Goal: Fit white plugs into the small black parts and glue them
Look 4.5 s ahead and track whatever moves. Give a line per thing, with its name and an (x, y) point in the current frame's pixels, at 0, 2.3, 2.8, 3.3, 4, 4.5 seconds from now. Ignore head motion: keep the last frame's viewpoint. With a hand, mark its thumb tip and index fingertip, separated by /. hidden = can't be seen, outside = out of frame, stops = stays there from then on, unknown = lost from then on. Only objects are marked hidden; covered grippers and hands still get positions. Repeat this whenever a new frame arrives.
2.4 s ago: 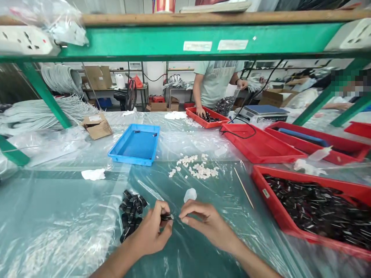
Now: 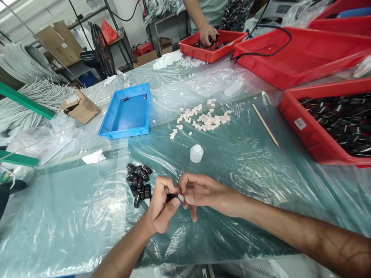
small black part: (173, 198) hidden hidden (137, 96) stops
small black part: hidden hidden hidden (144, 175) (159, 174) (170, 178)
right hand: (185, 201)/(186, 196) (253, 99)/(257, 104) (229, 116)/(228, 113) (221, 132)/(212, 128) (203, 161)/(193, 151) (197, 160)/(193, 153)

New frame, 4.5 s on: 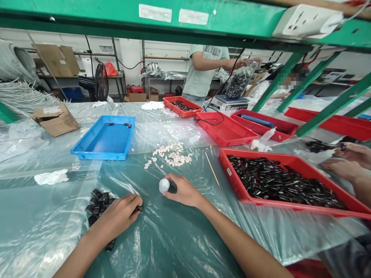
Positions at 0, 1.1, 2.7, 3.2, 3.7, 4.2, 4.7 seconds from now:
translucent glue bottle: (165, 185) (160, 199) (175, 172) (174, 175) (170, 179) (163, 194) (160, 205)
small black part: (139, 208) (137, 200) stops
left hand: (135, 208)/(138, 211) (140, 202)/(142, 196) (137, 201)/(142, 202) (144, 205)/(145, 204) (139, 198)/(146, 195) (138, 201)/(141, 196) (139, 203)/(142, 199)
right hand: (165, 192)/(163, 184) (168, 207)/(157, 192) (180, 170)/(175, 171) (179, 170)/(174, 170) (176, 176)/(169, 176) (164, 195)/(161, 188) (167, 214)/(159, 199)

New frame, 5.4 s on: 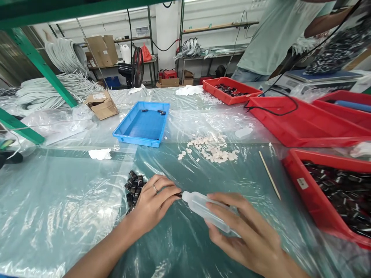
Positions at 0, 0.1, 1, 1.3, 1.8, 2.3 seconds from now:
translucent glue bottle: (207, 210) (206, 204) (200, 173) stops
small black part: (177, 195) (177, 194) (182, 197) (185, 202) (183, 199) (184, 202)
small white plug: hidden hidden hidden hidden (236, 155) (190, 201)
left hand: (178, 194)/(182, 192) (178, 194)/(181, 192) (181, 196)/(187, 197) (185, 201)/(189, 200) (185, 200)/(189, 198) (190, 206)/(191, 205)

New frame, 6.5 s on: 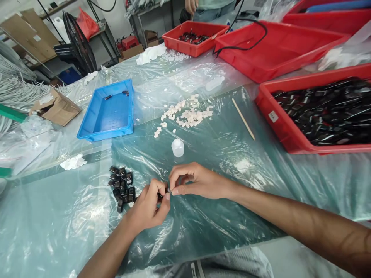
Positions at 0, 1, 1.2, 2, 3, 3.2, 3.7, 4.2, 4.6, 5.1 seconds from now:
translucent glue bottle: (178, 148) (178, 148) (178, 148) (178, 148) (178, 148) (178, 148) (171, 150) (179, 151) (176, 173) (175, 181)
small black part: (164, 192) (171, 205) (167, 198) (136, 163) (105, 102) stops
small black part: hidden hidden hidden hidden hidden (122, 181) (142, 166) (144, 167) (148, 175) (153, 178)
left hand: (167, 194)/(162, 196) (170, 216)/(171, 218) (170, 208)/(166, 209) (145, 163)/(142, 163) (97, 158)/(102, 156) (122, 181)/(121, 176) (145, 169)/(145, 174) (145, 170)/(151, 166) (149, 177)/(152, 171) (152, 179)/(155, 173)
right hand: (170, 194)/(172, 192) (181, 226)/(175, 200) (183, 222)/(174, 196) (182, 213)/(177, 196) (182, 180)/(189, 178) (189, 146)/(188, 143) (177, 154)/(176, 150) (182, 159)/(177, 150) (177, 181)/(164, 171) (181, 186)/(157, 180)

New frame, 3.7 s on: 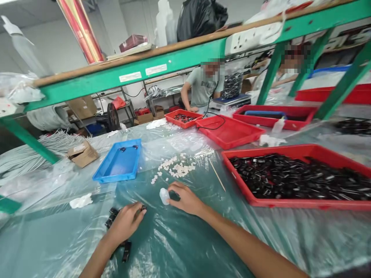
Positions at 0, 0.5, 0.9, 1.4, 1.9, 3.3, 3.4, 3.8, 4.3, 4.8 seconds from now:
translucent glue bottle: (165, 196) (169, 196) (164, 214) (160, 218) (161, 220) (165, 209) (165, 211) (166, 209) (165, 222) (163, 221)
small black part: (142, 208) (143, 206) (146, 213) (148, 216) (150, 218) (142, 220) (143, 220) (145, 215) (148, 218) (149, 220)
left hand: (144, 210)/(143, 216) (144, 209)/(149, 206) (146, 215)/(149, 210) (148, 218)/(151, 213) (148, 218)/(151, 215) (146, 221)/(143, 219) (145, 221)/(144, 220) (146, 218)/(149, 211) (148, 220)/(152, 214) (148, 221)/(153, 217)
right hand: (169, 200)/(169, 195) (171, 202)/(167, 195) (166, 220)/(156, 208) (168, 224)/(150, 211) (168, 226)/(150, 213) (164, 212)/(163, 205) (165, 214)/(163, 205) (165, 216)/(162, 205) (172, 230)/(153, 216) (168, 227)/(154, 217)

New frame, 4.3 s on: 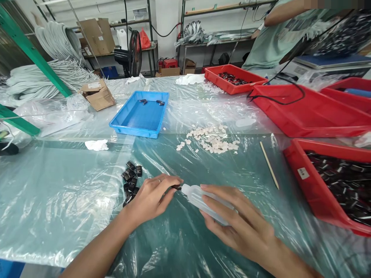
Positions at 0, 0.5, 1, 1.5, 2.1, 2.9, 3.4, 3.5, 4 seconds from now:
translucent glue bottle: (208, 202) (209, 202) (209, 207) (229, 180) (209, 166) stops
small black part: (176, 187) (179, 189) (180, 189) (178, 187) (175, 185) (171, 188) (181, 192) (182, 194) (184, 199)
small white plug: hidden hidden hidden hidden hidden (238, 143) (193, 186) (194, 183) (190, 194)
left hand: (176, 189)/(184, 185) (177, 190)/(185, 188) (178, 191)/(185, 188) (175, 190)/(185, 184) (172, 190)/(185, 181) (169, 189)/(180, 186) (182, 197)/(184, 192) (184, 200)/(186, 194) (187, 201)/(185, 206)
right hand: (208, 210)/(201, 196) (210, 209)/(201, 197) (209, 215)/(194, 203) (223, 189)/(228, 169) (224, 161)/(222, 149) (243, 145)/(237, 144) (197, 190)/(193, 187) (197, 189)/(192, 188) (191, 200)/(189, 202)

